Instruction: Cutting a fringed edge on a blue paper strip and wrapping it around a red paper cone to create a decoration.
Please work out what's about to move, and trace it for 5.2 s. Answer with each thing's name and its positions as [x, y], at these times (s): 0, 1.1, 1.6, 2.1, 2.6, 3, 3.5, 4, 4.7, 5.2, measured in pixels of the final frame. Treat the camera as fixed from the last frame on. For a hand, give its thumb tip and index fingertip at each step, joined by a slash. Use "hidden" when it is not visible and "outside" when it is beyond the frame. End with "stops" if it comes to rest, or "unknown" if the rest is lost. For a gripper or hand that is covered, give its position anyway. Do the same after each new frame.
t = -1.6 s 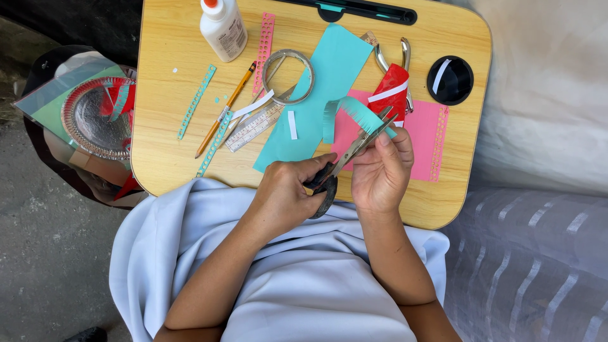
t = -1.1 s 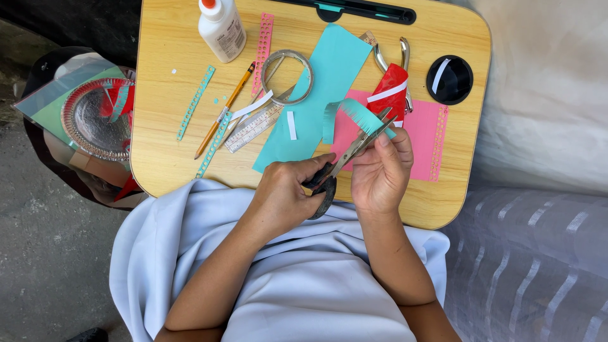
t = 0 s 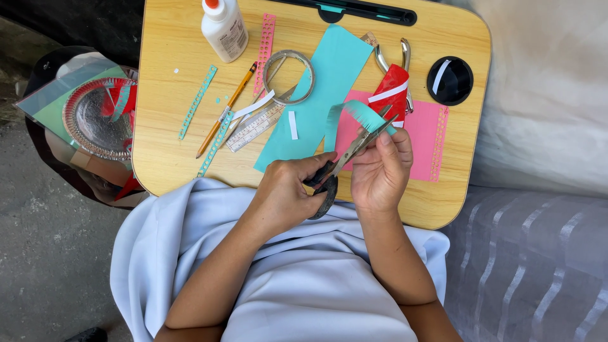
black-handled scissors: [343, 160] [344, 159] [344, 160] [345, 160] [344, 160] [344, 160] [345, 161] [308, 136] [281, 105] [283, 98]
fringed blue paper strip: [352, 107] [353, 106] [354, 108] [356, 107] [353, 107] [352, 107] [352, 106] [364, 109] [390, 110] [395, 127]
left hand: [322, 190]/[335, 156] [321, 191]/[336, 157] [321, 189]/[335, 157] [320, 191]/[336, 159] [320, 191]/[335, 158] [320, 191]/[335, 158] [319, 193]/[335, 160] [307, 174]/[299, 138] [272, 138]/[257, 113] [272, 125]/[262, 112]
right hand: [385, 135]/[386, 141] [383, 136]/[386, 143] [383, 137]/[385, 144] [384, 136]/[388, 143] [385, 136]/[388, 142] [384, 135]/[387, 143] [385, 136]/[386, 142] [407, 128]/[409, 130] [443, 129]/[435, 131] [440, 130]/[434, 130]

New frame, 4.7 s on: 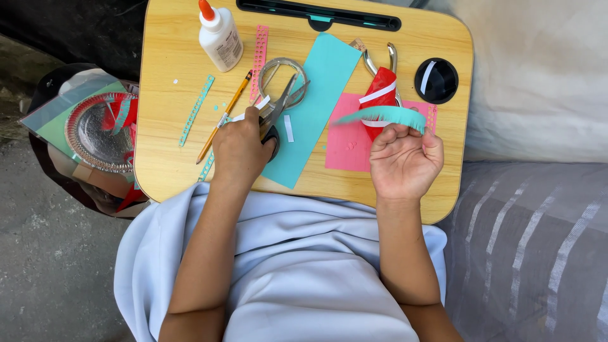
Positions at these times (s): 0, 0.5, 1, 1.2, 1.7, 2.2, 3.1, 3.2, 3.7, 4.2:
black-handled scissors: [275, 112] [277, 105] [273, 104] [272, 105] [262, 108] stops
fringed blue paper strip: [380, 114] [385, 130] [398, 136] [402, 153] [375, 163] [364, 153] [370, 161] [369, 160] [373, 158] [343, 147]
left hand: [268, 145]/[253, 121] [268, 132]/[257, 120] [265, 122]/[261, 114] [254, 122]/[257, 120] [370, 174]/[373, 157] [317, 162]/[316, 159] [270, 167]/[265, 155] [270, 166]/[267, 150] [271, 168]/[269, 120] [234, 146]/[216, 109]
right hand: [431, 130]/[423, 132] [427, 131]/[422, 131] [444, 137]/[438, 131] [453, 143]/[445, 145] [401, 161]/[403, 157] [432, 148]/[434, 145] [483, 158]/[482, 156] [483, 158]/[482, 156] [486, 157]/[483, 157] [457, 161]/[457, 156]

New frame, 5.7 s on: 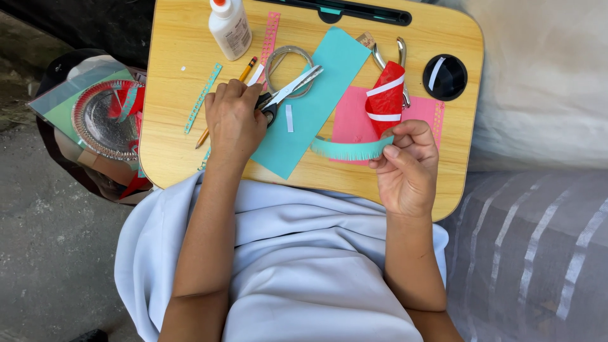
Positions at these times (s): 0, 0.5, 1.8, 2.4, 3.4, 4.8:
black-handled scissors: [276, 98] [274, 99] [336, 184] [345, 182] [345, 179] [341, 176]
fringed blue paper strip: [345, 151] [339, 133] [350, 125] [350, 130] [349, 129] [347, 124]
left hand: [256, 117]/[259, 89] [259, 121]/[258, 94] [320, 218]/[326, 179] [329, 216]/[337, 178] [329, 213]/[336, 180] [326, 211]/[331, 174]
right hand: [390, 149]/[401, 134] [380, 143]/[383, 124] [384, 144]/[392, 126] [387, 154]/[402, 133] [387, 152]/[399, 136] [384, 148]/[387, 145]

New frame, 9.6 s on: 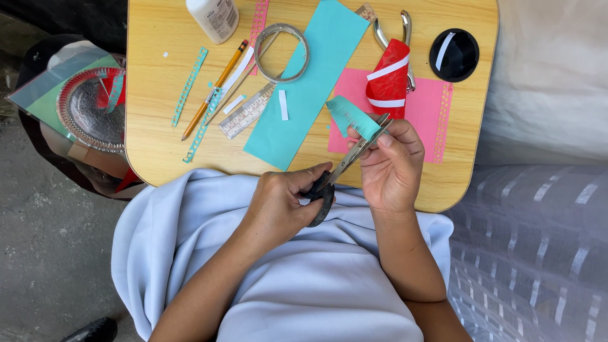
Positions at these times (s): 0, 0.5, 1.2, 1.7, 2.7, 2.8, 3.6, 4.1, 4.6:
black-handled scissors: [340, 169] [341, 160] [347, 149] [347, 145] [345, 147] stops
fringed blue paper strip: [346, 107] [352, 105] [354, 93] [350, 87] [348, 85] [347, 86] stops
left hand: [318, 204]/[329, 169] [321, 197]/[329, 160] [327, 191]/[334, 146] [328, 189]/[332, 145] [326, 190]/[333, 150] stops
right hand: [383, 138]/[384, 134] [389, 128]/[388, 126] [395, 111]/[395, 111] [394, 109]/[396, 109] [390, 110]/[393, 108] [390, 108]/[391, 108] stops

